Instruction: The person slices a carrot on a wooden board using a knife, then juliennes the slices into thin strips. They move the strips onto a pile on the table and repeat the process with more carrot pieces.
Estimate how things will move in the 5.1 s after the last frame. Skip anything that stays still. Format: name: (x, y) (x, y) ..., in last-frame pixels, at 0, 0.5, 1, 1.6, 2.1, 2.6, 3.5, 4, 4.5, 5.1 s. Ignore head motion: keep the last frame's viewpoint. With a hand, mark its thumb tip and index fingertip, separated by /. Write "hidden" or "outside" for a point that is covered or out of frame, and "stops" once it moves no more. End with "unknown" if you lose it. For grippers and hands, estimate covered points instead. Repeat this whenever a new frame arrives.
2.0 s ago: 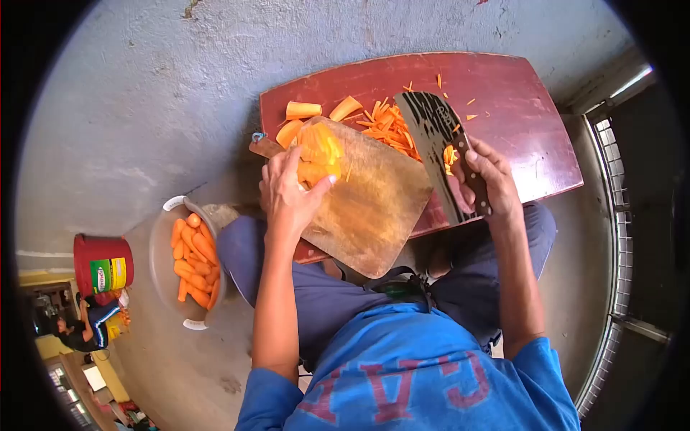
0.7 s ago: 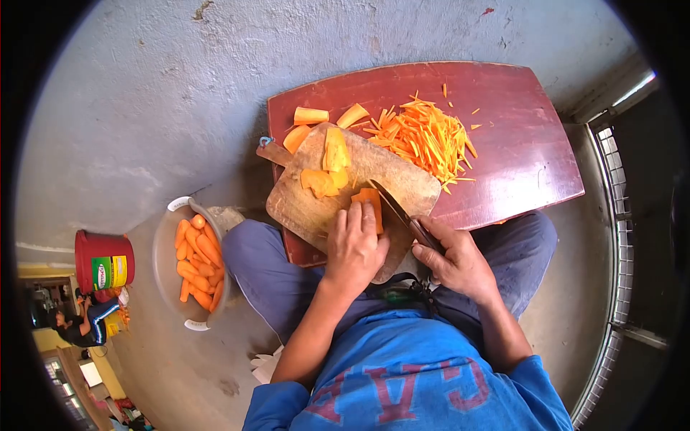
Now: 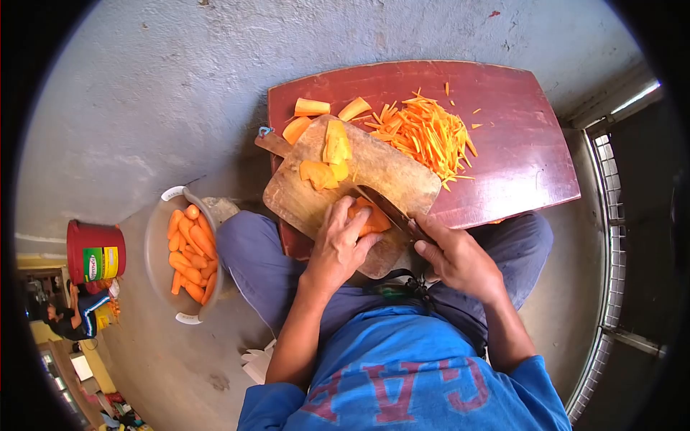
cleaver knife with dark handle: (390, 212) (393, 227) (393, 228) (383, 225) (382, 222) (381, 226) (381, 232) (367, 215) stops
left hand: (374, 236)/(365, 208) (367, 235)/(366, 206) (370, 239)/(364, 212) (370, 238)/(365, 211) (371, 237)/(366, 207) (369, 234)/(366, 206) (368, 236)/(362, 209) (360, 241)/(361, 217) (358, 238)/(365, 221) (356, 245)/(364, 226)
right hand: (416, 248)/(413, 218) (414, 271)/(410, 230) (411, 266)/(409, 234) (405, 272)/(401, 238) (402, 262)/(401, 236) (402, 268)/(398, 239) (398, 272)/(397, 243) (392, 265)/(390, 239) (394, 275)/(393, 244) (391, 271)/(389, 244)

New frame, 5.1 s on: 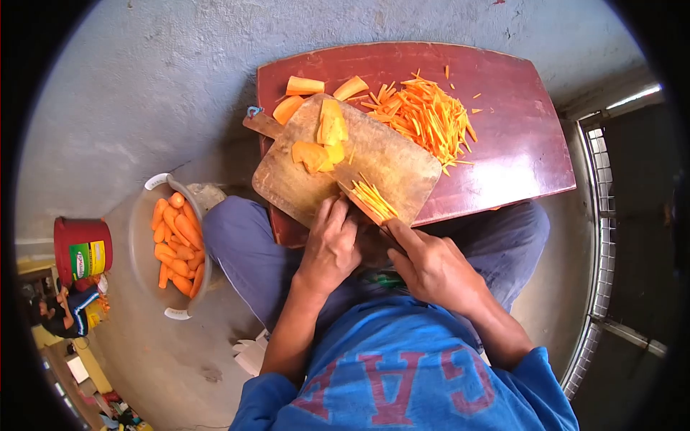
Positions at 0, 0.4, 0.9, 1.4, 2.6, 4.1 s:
cleaver knife with dark handle: (364, 204) (368, 216) (356, 201) (361, 207) (362, 216) (371, 230)

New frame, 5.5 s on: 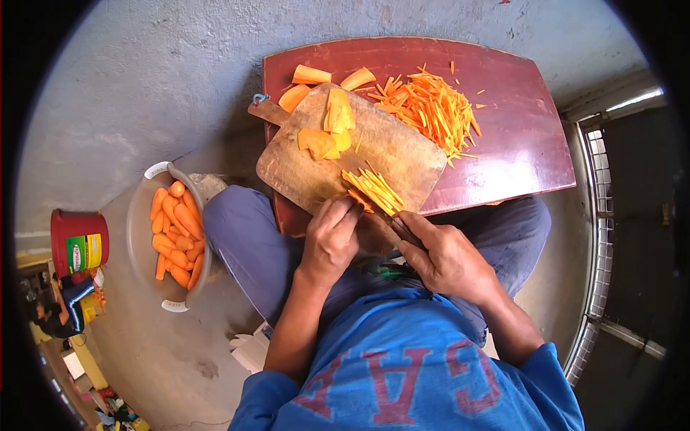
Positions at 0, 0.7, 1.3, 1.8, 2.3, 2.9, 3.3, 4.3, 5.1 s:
cleaver knife with dark handle: (381, 218) (380, 207) (391, 223) (386, 223) (366, 207) (374, 194) (449, 111) (427, 160) (393, 179)
stack of carrot slices: (339, 111) (339, 111) (339, 111) (339, 111) (339, 111) (339, 111) (339, 111) (361, 165) (365, 188)
left hand: (349, 221)/(360, 204) (349, 216)/(360, 203) (351, 208)/(351, 192) (353, 219)/(353, 212) (350, 220)/(354, 211) (323, 196)/(322, 187) (344, 195)/(341, 183) (375, 165)/(350, 130) (374, 217)/(358, 177)
right hand: (401, 251)/(395, 219) (408, 244)/(404, 215) (420, 267)/(417, 239) (414, 271)/(409, 236) (397, 253)/(391, 222) (401, 232)/(392, 210) (467, 125)/(458, 119) (447, 197)/(441, 173) (414, 214)/(410, 192)

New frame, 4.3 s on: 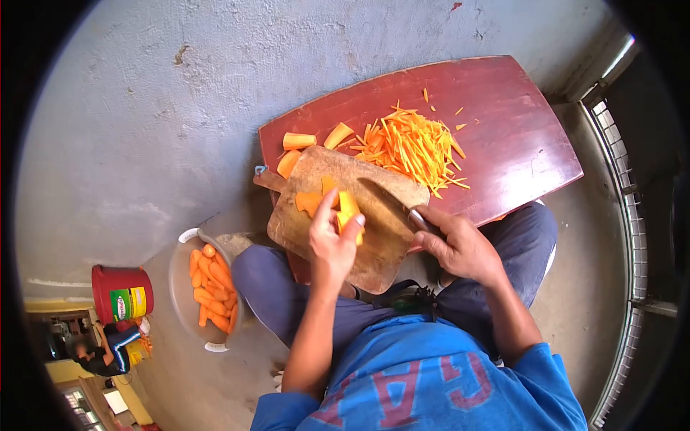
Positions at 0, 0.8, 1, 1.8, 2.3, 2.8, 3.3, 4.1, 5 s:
cleaver knife with dark handle: (395, 206) (369, 228) (365, 232) (371, 255) (365, 252) (351, 238) (355, 243) (352, 251) (344, 242)
stack of carrot slices: (349, 217) (355, 237) (355, 235) (350, 235) (353, 235) (361, 238) (362, 238) (359, 239) (356, 235)
left hand: (359, 216)/(334, 188) (367, 261)/(346, 229) (366, 251)/(347, 227) (361, 253)/(354, 234) (360, 252)/(353, 235) (359, 253)/(352, 236) (352, 259)/(351, 241) (349, 257)/(349, 238) (345, 258)/(347, 243)
right hand: (417, 236)/(412, 213) (391, 256)/(388, 236) (388, 263)/(387, 243) (393, 292)/(389, 262) (387, 287)/(386, 262) (375, 275)/(374, 254) (382, 282)/(380, 261) (376, 284)/(375, 266) (365, 278)/(365, 259)

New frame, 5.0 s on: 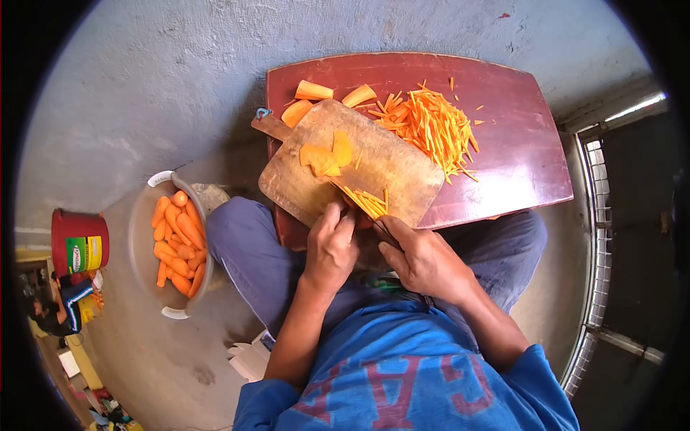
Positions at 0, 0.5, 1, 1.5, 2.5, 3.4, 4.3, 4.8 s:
cleaver knife with dark handle: (361, 207) (359, 205) (362, 216) (364, 220) (362, 234) (391, 195) (457, 145) (471, 155)
pile of julienned carrot strips: (430, 127) (430, 127) (430, 127) (430, 127) (430, 127) (430, 127) (442, 118) (439, 120)
left hand: (350, 226)/(356, 210) (346, 225)/(351, 210) (347, 221)/(354, 211) (346, 224)/(350, 214) (338, 229)/(341, 226) (327, 218)/(328, 214) (435, 134)/(434, 91) (445, 138)/(442, 100)
right hand: (380, 250)/(382, 230) (381, 252)/(384, 234) (382, 260)/(385, 240) (382, 258)/(382, 238) (380, 271)/(377, 238) (415, 223)/(412, 216) (460, 187)/(456, 150) (469, 190)/(465, 160)

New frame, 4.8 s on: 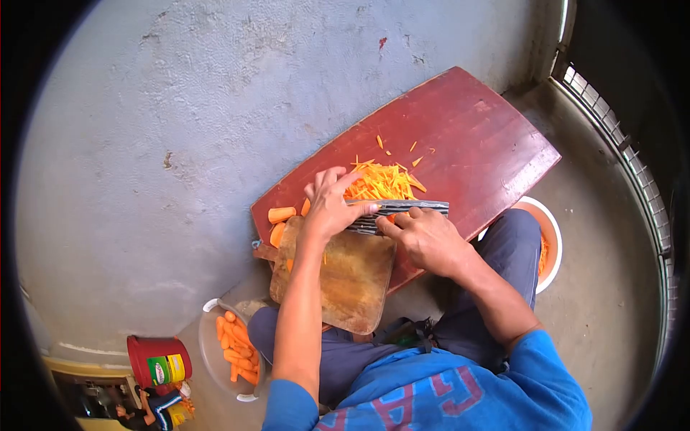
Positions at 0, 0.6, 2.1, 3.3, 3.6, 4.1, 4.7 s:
cleaver knife with dark handle: (390, 213) (371, 224) (343, 251) (342, 283) (344, 293) (354, 285) (352, 305)
small stack of carrot slices: hidden hidden (300, 259) (336, 282) (341, 290) (348, 287) (341, 292)
thin carrot slice: hidden hidden hidden hidden (327, 277) (304, 280) (303, 284)
pile of julienned carrot strips: (381, 183) (373, 189) (373, 196) stops
left hand: (374, 207)/(357, 175) (325, 197)/(317, 183) (298, 261)/(291, 253) (340, 296)/(326, 278) (348, 306)/(336, 287) (323, 290)/(317, 280) (342, 308)/(341, 292)
right hand: (405, 242)/(386, 221) (396, 246)/(377, 228) (378, 267)/(364, 250) (367, 303)/(359, 280) (374, 315)/(365, 291) (384, 311)/(377, 285) (378, 336)/(369, 306)

